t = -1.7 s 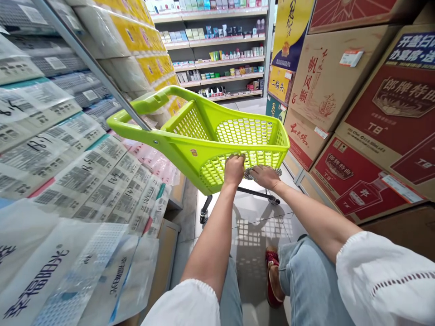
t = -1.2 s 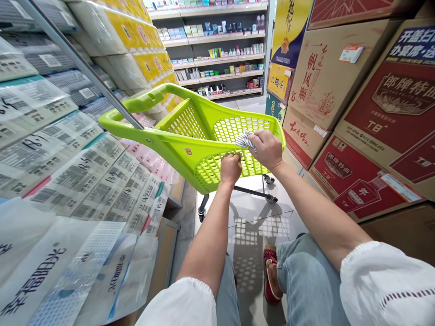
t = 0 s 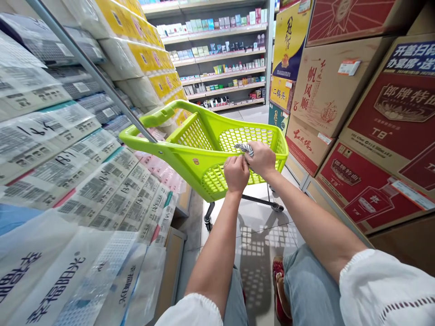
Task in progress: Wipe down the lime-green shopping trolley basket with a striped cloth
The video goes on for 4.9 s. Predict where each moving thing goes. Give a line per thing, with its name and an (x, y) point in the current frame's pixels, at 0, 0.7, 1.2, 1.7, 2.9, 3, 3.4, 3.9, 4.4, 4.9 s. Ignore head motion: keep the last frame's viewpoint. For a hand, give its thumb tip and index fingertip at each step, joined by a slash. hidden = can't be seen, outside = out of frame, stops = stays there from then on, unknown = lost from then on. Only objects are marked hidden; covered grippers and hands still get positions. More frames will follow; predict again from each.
lime-green shopping trolley: (219, 149) (221, 147) (218, 149) (215, 148) (209, 148) (208, 149) (208, 149) (207, 148) (209, 147) (211, 147)
striped cloth: (246, 150) (273, 154) (253, 155) (260, 155) (247, 165) (247, 165) (262, 164) (258, 165) (245, 165) (260, 166)
left hand: (244, 160)/(245, 160) (245, 150)/(244, 156) (243, 153)/(242, 158) (242, 154)/(241, 159) (237, 154)/(236, 160) (236, 154)/(235, 160) (235, 154)/(235, 160) (235, 155)/(235, 161) (235, 154)/(234, 161) (249, 155)/(250, 160)
right hand: (248, 153)/(248, 147) (269, 147)/(274, 148) (251, 152)/(255, 152) (258, 144)/(258, 137) (244, 170)/(247, 152) (246, 172)/(245, 153) (259, 165)/(257, 154) (257, 163)/(251, 155) (248, 164)/(243, 155) (260, 166)/(256, 157)

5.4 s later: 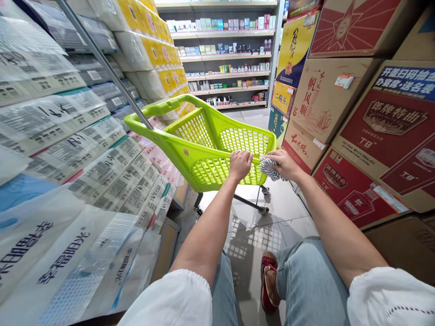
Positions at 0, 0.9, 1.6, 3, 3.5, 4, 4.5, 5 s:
striped cloth: (270, 167) (250, 175) (248, 177) (251, 166) (253, 181) (253, 175) stops
left hand: (253, 155)/(250, 162) (236, 158)/(234, 165) (240, 171)/(242, 174) (239, 163)/(239, 166) (240, 164)/(242, 165) (239, 164)/(242, 165) stops
right hand: (267, 165)/(261, 159) (251, 174)/(246, 167) (249, 172)/(248, 164) (244, 182)/(243, 171) (246, 187)/(242, 185) (243, 185)/(240, 182) (242, 181)/(237, 176) (247, 180)/(245, 170)

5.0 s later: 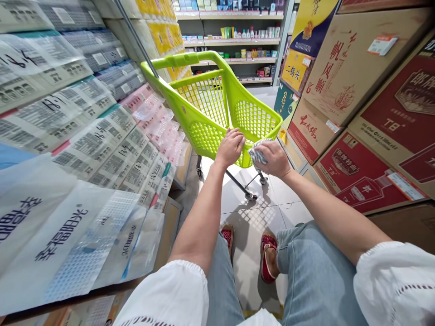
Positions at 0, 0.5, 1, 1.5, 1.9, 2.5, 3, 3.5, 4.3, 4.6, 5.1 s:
lime-green shopping trolley: (218, 112) (220, 111) (219, 111) (220, 112) (225, 110) (236, 108) (241, 106) stops
striped cloth: (260, 153) (269, 140) (266, 142) (256, 149) (244, 151) (247, 147) (238, 151) (240, 164) (237, 154) (237, 160) (242, 151)
left hand: (245, 139)/(247, 142) (254, 143)/(252, 149) (253, 143)/(250, 150) (238, 147)/(240, 151) (226, 146)/(231, 149) (230, 146)/(234, 146) (228, 147)/(235, 147) (232, 144)/(237, 144) stops
right hand: (256, 160)/(254, 149) (266, 139)/(264, 129) (261, 139)/(260, 129) (253, 140)/(256, 138) (240, 146)/(245, 136) (246, 152)/(245, 139) (240, 154)/(233, 145) (238, 164)/(234, 162) (237, 156)/(234, 151) (237, 161)/(233, 156) (245, 153)/(240, 145)

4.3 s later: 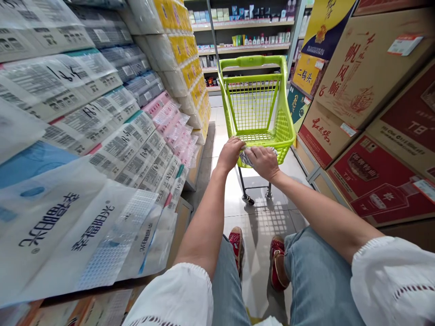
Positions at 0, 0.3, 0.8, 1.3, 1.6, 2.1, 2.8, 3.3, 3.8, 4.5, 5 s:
lime-green shopping trolley: (256, 110) (256, 110) (254, 110) (256, 109) (254, 110) (254, 110) (253, 110) (250, 110) (249, 110) stops
striped cloth: (250, 157) (250, 162) (255, 154) (258, 169) (257, 152) (255, 169) (255, 165) (254, 150) (257, 166) (257, 165) (255, 147)
right hand: (250, 158)/(247, 153) (250, 163)/(246, 158) (258, 155)/(253, 147) (256, 169)/(251, 167) (258, 155)/(255, 147) (254, 169)/(250, 167) (254, 167)/(250, 164) (257, 153)/(253, 145) (255, 166)/(251, 164) (256, 167)/(252, 161) (255, 145)/(253, 134)

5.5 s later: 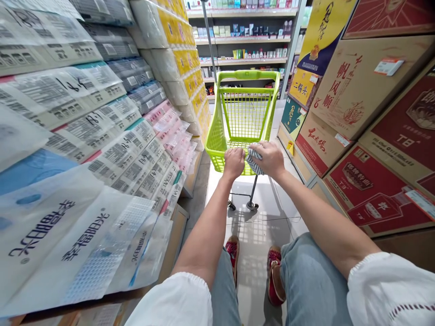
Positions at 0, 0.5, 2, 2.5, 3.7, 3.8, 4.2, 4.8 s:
lime-green shopping trolley: (242, 120) (240, 121) (240, 126) (240, 125) (239, 124) (242, 124) (255, 129) (274, 136)
striped cloth: (256, 160) (254, 157) (242, 168) (242, 165) (243, 151) (241, 151) (236, 155) (230, 156)
left hand: (243, 153)/(244, 158) (243, 153)/(241, 159) (237, 155)/(234, 164) (236, 154)/(231, 163) (235, 154)/(234, 163) (232, 154)/(231, 163) (225, 154)/(227, 158) (223, 154)/(226, 157)
right hand: (253, 156)/(251, 147) (254, 150)/(250, 142) (244, 175)/(241, 168) (243, 167)/(238, 162) (236, 147)/(242, 145) (234, 148)/(240, 146) (230, 150)/(235, 147) (231, 159)/(228, 147)

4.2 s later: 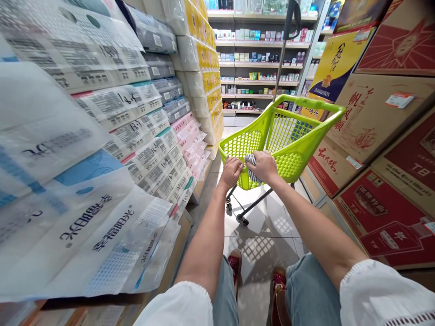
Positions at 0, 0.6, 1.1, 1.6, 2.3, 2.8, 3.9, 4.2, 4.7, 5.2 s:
lime-green shopping trolley: (273, 145) (290, 152) (293, 154) (293, 154) (292, 153) (294, 153) (293, 152) (293, 151) (294, 151) (290, 152)
striped cloth: (253, 167) (247, 168) (253, 169) (270, 165) (254, 179) (251, 165) (259, 185) (263, 163) (264, 187) (257, 172)
left hand: (243, 165)/(244, 169) (240, 165)/(243, 168) (243, 164)/(245, 169) (245, 163)/(245, 169) (246, 161)/(247, 165) (245, 164)/(249, 164) (251, 160)/(250, 162) (256, 160)/(257, 159) (254, 159)/(254, 160) (247, 159)/(248, 160)
right hand: (248, 162)/(253, 160) (248, 170)/(246, 159) (252, 168)/(256, 157) (266, 170)/(270, 159) (252, 180)/(248, 176) (253, 166)/(250, 159) (256, 186)/(253, 185) (266, 166)/(262, 160) (260, 187)/(256, 186) (257, 171)/(253, 166)

